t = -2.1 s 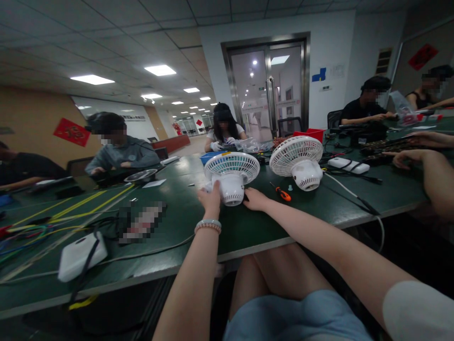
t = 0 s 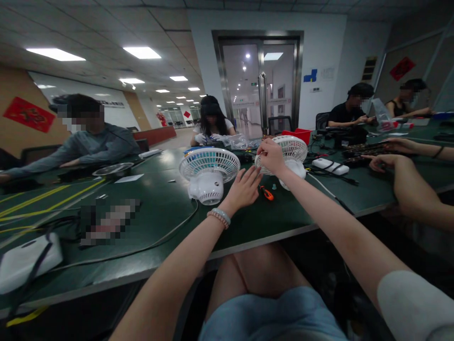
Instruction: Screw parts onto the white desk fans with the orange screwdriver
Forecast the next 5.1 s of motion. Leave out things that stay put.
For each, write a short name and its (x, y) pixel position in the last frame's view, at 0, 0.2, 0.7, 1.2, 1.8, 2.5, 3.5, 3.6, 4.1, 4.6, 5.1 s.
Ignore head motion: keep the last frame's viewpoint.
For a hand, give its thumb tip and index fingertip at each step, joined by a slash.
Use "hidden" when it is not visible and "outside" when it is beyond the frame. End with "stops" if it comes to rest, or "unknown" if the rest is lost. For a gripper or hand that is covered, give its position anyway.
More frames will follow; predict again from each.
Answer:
all-white desk fan: (285, 158) (282, 158) (281, 157) (282, 157) (282, 158) (282, 157) (281, 157) (281, 157) (279, 157) stops
small pale teal knob: (274, 187) hidden hidden hidden hidden hidden hidden hidden (266, 174) stops
left hand: (258, 190)/(264, 175) (276, 180)/(273, 179) (276, 189)/(278, 182) (275, 191)/(281, 177) (264, 187)/(271, 178) (271, 188)/(280, 186) (269, 184)/(270, 184) (269, 181)/(270, 182) (266, 172)/(266, 174) (266, 171)/(267, 172) (265, 169)/(266, 170)
right hand: (265, 154)/(258, 156) (277, 151)/(272, 156) (278, 159)/(274, 162) (278, 159)/(274, 163) (277, 162)/(273, 166) (277, 163)/(273, 168) (280, 168)/(292, 167) (278, 170)/(291, 166) (279, 170)/(292, 164) (277, 165)/(291, 161) (276, 159)/(280, 162)

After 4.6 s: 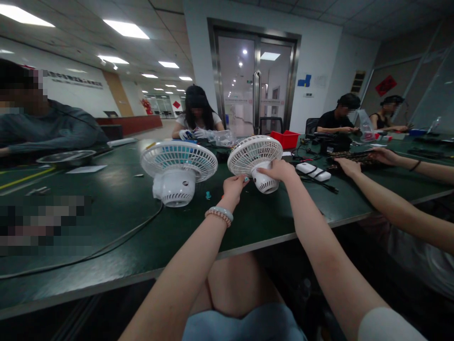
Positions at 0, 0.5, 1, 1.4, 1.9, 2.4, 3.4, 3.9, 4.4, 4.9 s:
left hand: (246, 175)/(246, 176) (244, 173)/(244, 173) (242, 172)/(242, 172) (241, 172)/(243, 171) (244, 174)/(244, 174) (252, 179)/(251, 178) (256, 182)/(252, 179) (254, 182)/(251, 178) (255, 183)/(253, 180) (248, 190)/(252, 184)
right hand: (257, 169)/(273, 166) (256, 163)/(261, 166) (244, 179)/(243, 177) (246, 176)/(241, 175) (254, 165)/(253, 168) (260, 160)/(257, 164) (258, 161)/(257, 166) (257, 181)/(254, 179) stops

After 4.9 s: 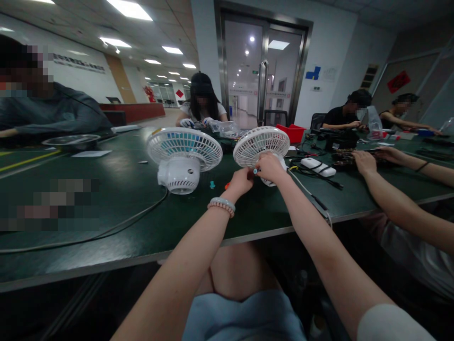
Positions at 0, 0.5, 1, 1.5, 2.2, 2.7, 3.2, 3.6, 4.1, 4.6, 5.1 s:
left hand: (251, 181)/(255, 176) (249, 185)/(255, 185) (250, 176)/(253, 175) stops

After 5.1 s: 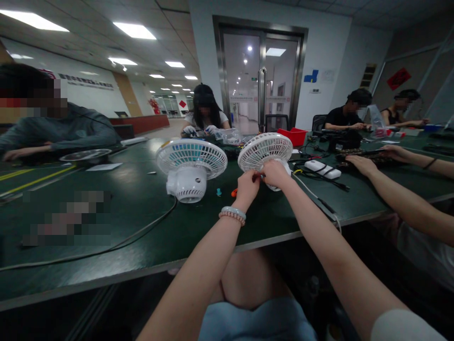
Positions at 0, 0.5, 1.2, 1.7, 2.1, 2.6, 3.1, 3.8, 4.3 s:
orange and black screwdriver: (235, 192) (235, 192) (235, 192) (235, 192) (244, 186) (228, 181) (227, 175) stops
left hand: (257, 178)/(261, 178) (258, 177)/(262, 176) (257, 178)/(261, 177) (259, 179)/(262, 178) (246, 188)/(245, 180) (223, 176)/(222, 179) (219, 171)/(218, 173) (222, 172)/(220, 173) (223, 174)/(220, 174)

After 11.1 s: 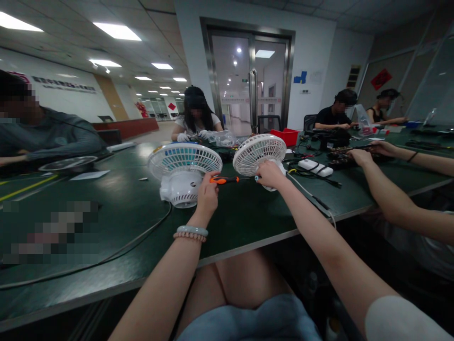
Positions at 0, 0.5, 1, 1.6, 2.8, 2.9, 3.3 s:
orange and black screwdriver: (227, 180) (228, 181) (227, 181) (228, 185) (235, 194) stops
left hand: (214, 183)/(220, 173) (215, 177)/(219, 182) (213, 181)/(220, 174) (221, 179)/(223, 187) (240, 194)/(233, 205) stops

